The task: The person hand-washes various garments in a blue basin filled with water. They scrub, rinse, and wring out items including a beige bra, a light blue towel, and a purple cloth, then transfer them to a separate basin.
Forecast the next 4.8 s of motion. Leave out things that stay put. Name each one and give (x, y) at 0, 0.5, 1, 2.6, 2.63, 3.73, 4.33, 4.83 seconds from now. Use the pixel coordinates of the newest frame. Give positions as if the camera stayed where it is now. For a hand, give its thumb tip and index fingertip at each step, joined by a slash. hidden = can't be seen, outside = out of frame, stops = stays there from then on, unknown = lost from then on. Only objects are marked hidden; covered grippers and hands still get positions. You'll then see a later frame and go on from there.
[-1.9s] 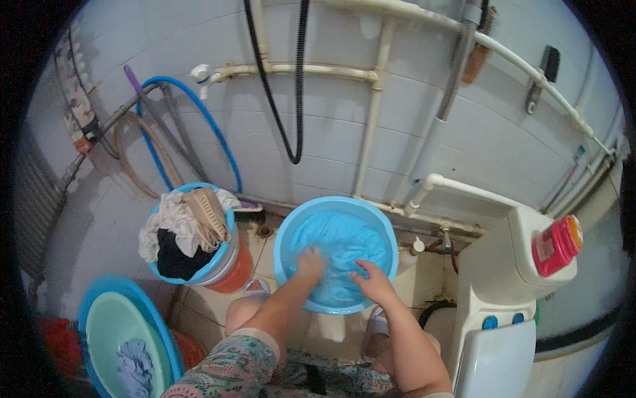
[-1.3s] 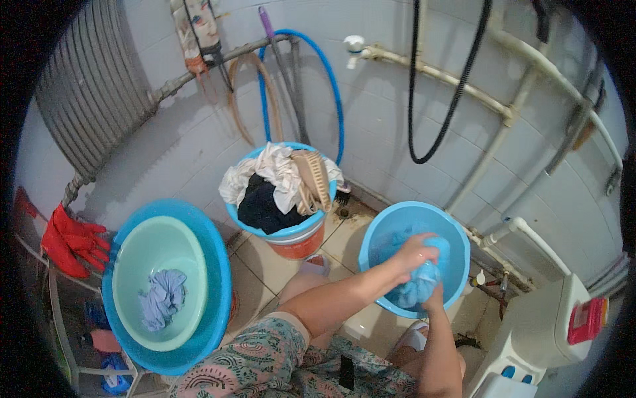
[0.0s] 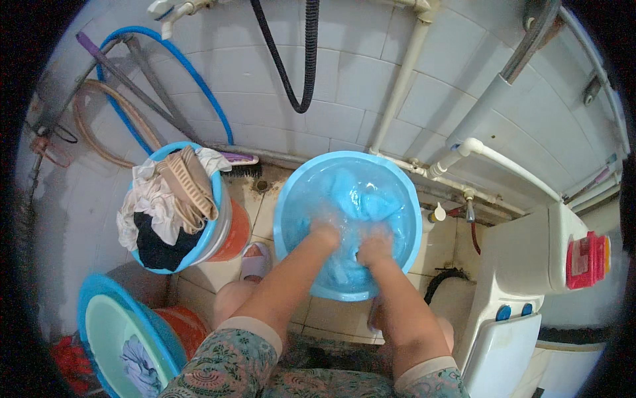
light blue towel: (356, 219) (350, 217) (383, 245) (349, 216) (348, 215) (350, 226) (352, 208) (366, 242)
left hand: (337, 238)/(339, 220) (331, 239)/(334, 227) (345, 258)/(337, 215) (355, 268)/(352, 239) (353, 267)/(349, 239) (327, 179)/(334, 171) (268, 202)/(279, 187) (337, 193)/(351, 179)
right hand: (359, 252)/(361, 225) (353, 239)/(357, 228) (459, 173)/(440, 174) (365, 245)/(372, 230) (369, 244)/(377, 228) (360, 267)/(392, 213) (387, 204)/(392, 193) (392, 219)/(386, 206)

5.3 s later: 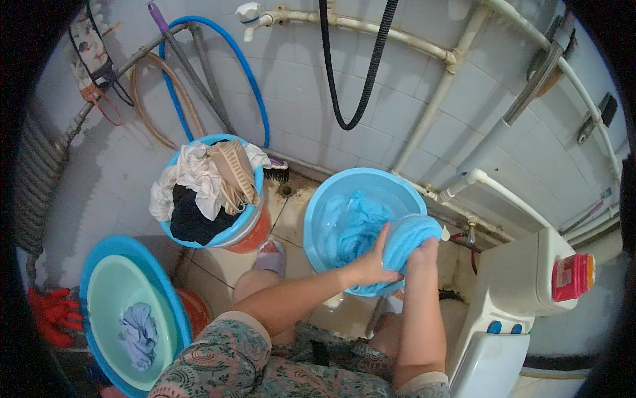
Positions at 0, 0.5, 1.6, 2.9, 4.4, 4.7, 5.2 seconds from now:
light blue towel: (390, 239) (367, 236) (370, 239) (375, 250) (377, 250) (363, 245) (352, 210)
left hand: (403, 271)/(385, 222) (371, 228)/(381, 229) (389, 260)/(375, 235) (394, 271)/(392, 244) (393, 272)/(399, 245) (389, 272)/(390, 246) (348, 178)/(344, 173)
right hand: (423, 223)/(416, 214) (400, 215)/(401, 205) (386, 222)/(398, 212) (390, 213)/(392, 212) (393, 214)/(389, 214) (376, 223)/(380, 215) (385, 244)/(355, 254)

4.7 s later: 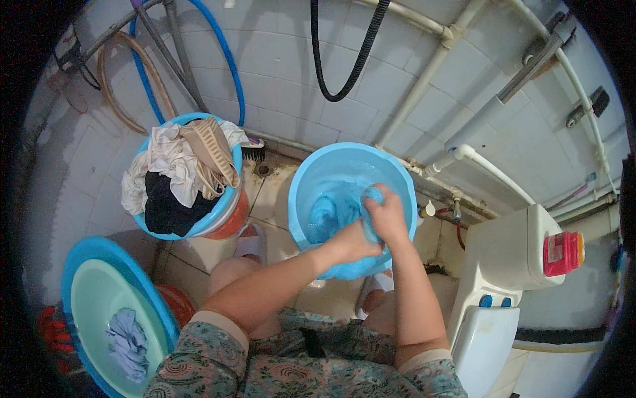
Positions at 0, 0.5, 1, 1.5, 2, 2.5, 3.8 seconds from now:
light blue towel: (353, 224) (341, 188) (357, 186) (373, 245) (382, 222) (364, 196) (328, 232)
left hand: (383, 251)/(380, 224) (336, 153)/(330, 148) (360, 187)/(360, 171) (371, 266)/(388, 257) (360, 228)/(355, 203) (321, 177)/(336, 179) (342, 205)/(363, 210)
right hand: (366, 200)/(369, 192) (379, 222)/(347, 234) (427, 190)/(390, 169) (375, 202)/(363, 204) (425, 181)/(406, 177) (404, 179)/(395, 174) (363, 210)/(350, 215)

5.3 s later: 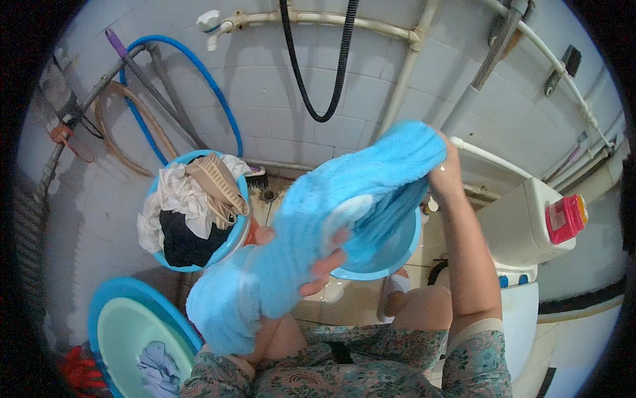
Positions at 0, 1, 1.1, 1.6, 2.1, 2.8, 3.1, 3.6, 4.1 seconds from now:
light blue towel: (323, 219) (322, 272) (320, 269) (340, 264) (354, 260) (343, 277) (347, 281) (336, 279) (355, 250)
left hand: (268, 232)/(345, 223) (312, 223)/(351, 207) (301, 232)/(340, 215) (318, 255)/(339, 237) (369, 258)/(384, 241) (353, 295)/(372, 276) (347, 300)/(366, 282) (366, 259)/(378, 237) (364, 214)/(361, 207)
right hand: (417, 145)/(414, 135) (395, 235)/(335, 209) (407, 217)/(357, 189) (361, 211)/(360, 216) (353, 246)/(350, 227) (418, 229)/(410, 229) (378, 234)/(381, 224) (389, 209)/(375, 211) (406, 210)/(391, 203)

